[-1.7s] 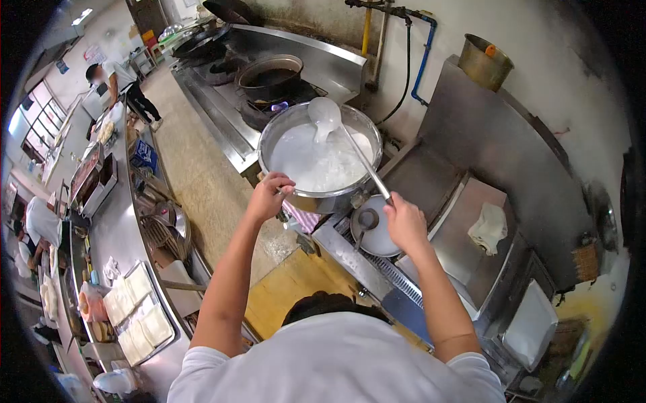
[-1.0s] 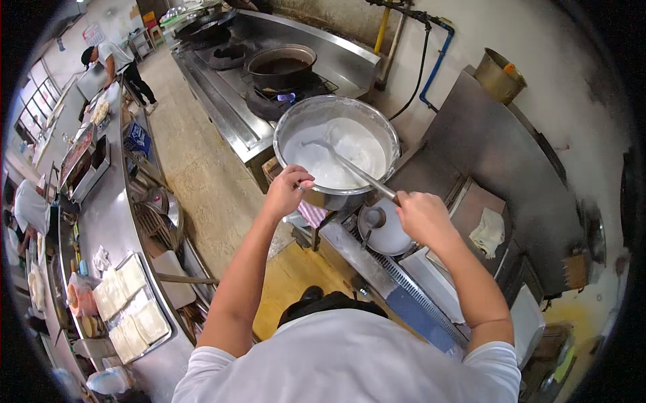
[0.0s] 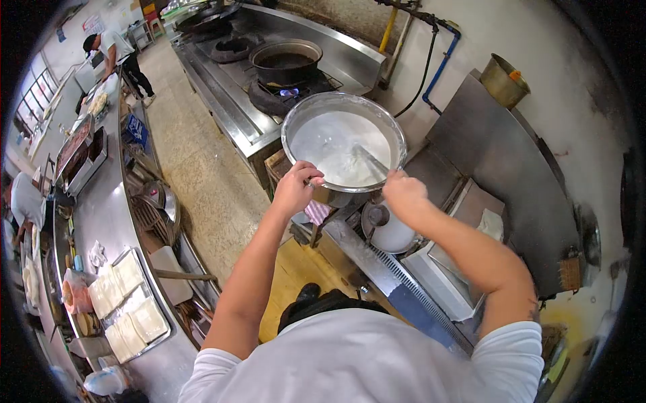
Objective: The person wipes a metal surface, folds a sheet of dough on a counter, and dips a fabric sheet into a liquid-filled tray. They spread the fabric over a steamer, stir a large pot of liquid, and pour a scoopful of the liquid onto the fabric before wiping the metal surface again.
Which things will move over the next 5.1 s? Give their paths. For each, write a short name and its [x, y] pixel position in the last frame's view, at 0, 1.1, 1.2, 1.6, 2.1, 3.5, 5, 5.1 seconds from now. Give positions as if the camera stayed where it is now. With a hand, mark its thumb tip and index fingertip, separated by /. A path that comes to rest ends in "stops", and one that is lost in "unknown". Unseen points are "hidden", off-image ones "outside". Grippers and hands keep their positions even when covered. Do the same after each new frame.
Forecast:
long-handled metal ladle: [372, 161] [361, 162] [362, 161] [367, 154] [369, 176] [356, 184] stops
square steel steamer lid: [454, 247] [454, 247] [454, 247] [454, 247] [454, 247] [498, 247] outside outside
crumpled white towel: [491, 225] [491, 225] [491, 225] [491, 225] [491, 225] [498, 234] outside outside
left hand: [323, 179]/[321, 176] [322, 180]/[320, 176] [322, 180]/[320, 176] [322, 180]/[320, 175] [322, 181]/[320, 177] [434, 302]/[431, 298] outside outside
right hand: [395, 190]/[397, 187] [390, 200]/[389, 213] [390, 206]/[386, 215] [386, 224]/[392, 214] [387, 206]/[391, 193] [497, 231]/[499, 233] outside outside

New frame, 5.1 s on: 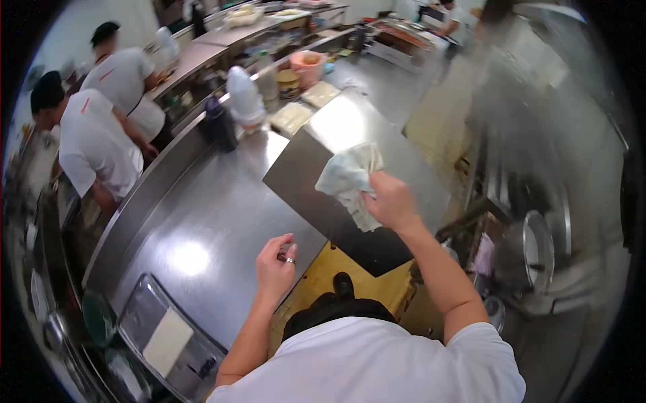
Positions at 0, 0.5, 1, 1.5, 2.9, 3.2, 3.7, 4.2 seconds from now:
square steel steamer lid: [353, 181] [301, 203] [291, 196] stops
crumpled white towel: [351, 181] [284, 192] [279, 180] stops
white steaming cloth with rice sheet: [577, 277] [577, 277] [577, 277] [577, 277] [577, 277] [577, 277] [577, 277] [475, 388]
left hand: [294, 249]/[292, 238] [268, 277]/[261, 269] [270, 272]/[262, 264] [322, 247]/[322, 240] outside outside outside [518, 357]/[518, 354]
right hand: [364, 193]/[373, 187] [290, 186]/[294, 180] [283, 175]/[288, 168] [356, 230]/[359, 219] outside outside outside outside

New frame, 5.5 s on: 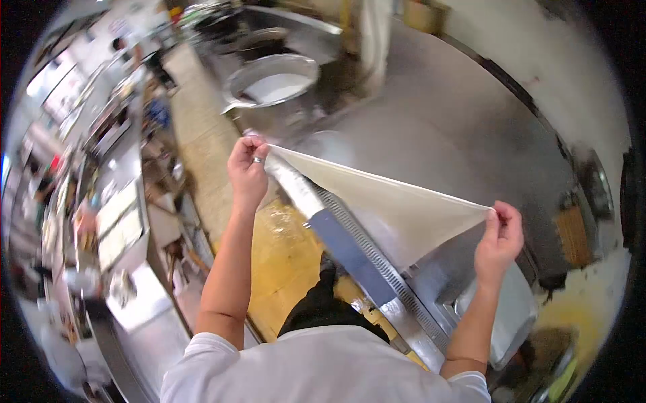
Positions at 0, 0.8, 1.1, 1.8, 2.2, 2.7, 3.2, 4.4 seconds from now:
white steaming cloth with rice sheet: [389, 207] [113, 348] [125, 375] [119, 386] [157, 371] stops
right hand: [493, 212]/[495, 208] [43, 292]/[40, 288] [60, 323]/[58, 321] [76, 330]/[76, 329] [169, 318]/[169, 318] [140, 359]/[137, 355] [145, 364]/[140, 357] [135, 342]/[134, 343]

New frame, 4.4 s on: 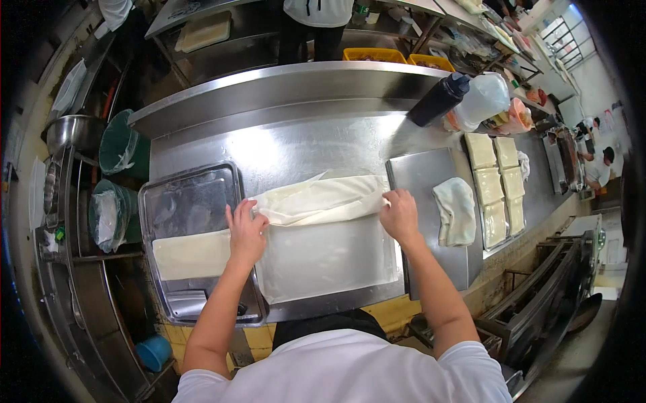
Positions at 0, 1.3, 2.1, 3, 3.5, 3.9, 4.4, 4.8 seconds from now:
white steaming cloth with rice sheet: [323, 217] [311, 217] [336, 278] [336, 294] [336, 294] hidden hidden hidden
left hand: [261, 225]/[264, 223] [257, 208]/[257, 205] [342, 330]/[344, 321] outside outside outside outside outside
right hand: [386, 205]/[384, 198] [345, 206]/[345, 182] [380, 332]/[386, 317] outside outside outside outside outside

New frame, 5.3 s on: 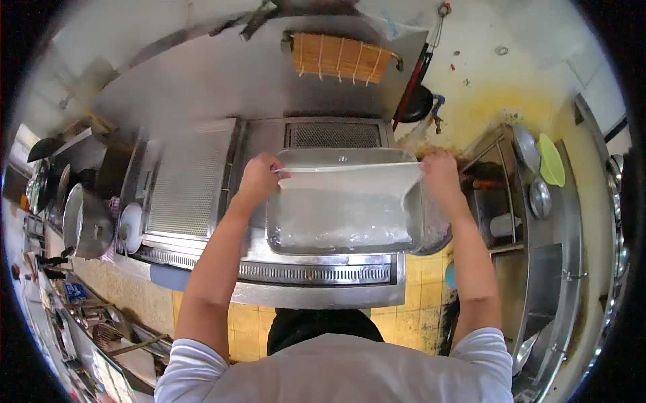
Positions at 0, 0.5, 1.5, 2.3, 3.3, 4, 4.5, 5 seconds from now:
wet white steaming cloth: [346, 196] [313, 159] [78, 224] [165, 243] [179, 200] [173, 193] [164, 196] [156, 189]
left hand: [286, 174]/[277, 169] [148, 122]/[150, 121] [36, 206]/[40, 201] [128, 220]/[127, 218] [148, 158]/[148, 157] [146, 148]/[144, 145] [148, 161]/[150, 151] [147, 160]/[151, 150]
right hand: [425, 166]/[427, 164] [512, 78]/[506, 81] [51, 192]/[61, 182] [204, 230]/[205, 231] [232, 154]/[238, 153] [207, 160]/[223, 146] [148, 158]/[156, 152] [135, 230]/[140, 229]

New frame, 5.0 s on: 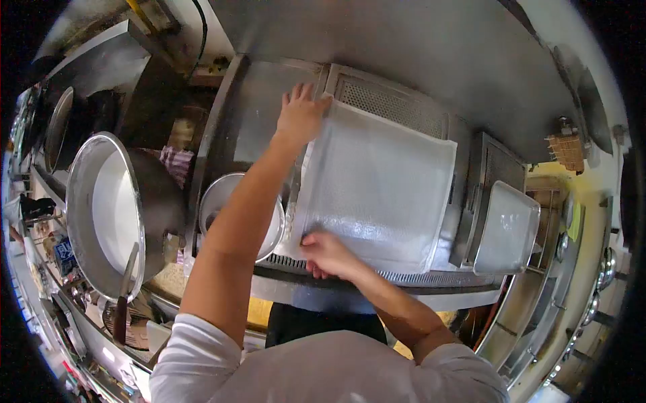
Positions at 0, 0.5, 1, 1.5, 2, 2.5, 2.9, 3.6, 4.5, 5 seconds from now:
long-handled metal ladle: [125, 287] [125, 287] [125, 287] [125, 287] [125, 287] [125, 287] [125, 287] [125, 287] [111, 277] [120, 239]
wet white steaming cloth: [371, 186] [382, 199] [395, 204] [372, 194] [375, 214] [372, 204] [378, 210] [371, 188] stops
left hand: [315, 111]/[328, 95] [316, 261]/[321, 245] [360, 263]/[363, 247] [359, 293]/[359, 283] [319, 302]/[321, 294] [297, 320]/[299, 314] [337, 322]/[340, 313] [381, 331]/[383, 320] [129, 341]/[114, 331] [117, 315]/[114, 305]
right hand: [303, 248]/[301, 240] [365, 256]/[364, 252] [455, 197]/[455, 191] [440, 151]/[453, 133] [426, 251]/[436, 237] [322, 239]/[323, 242] [431, 262]/[429, 257] [477, 251]/[478, 254] [118, 338]/[102, 331] [122, 304]/[127, 296]

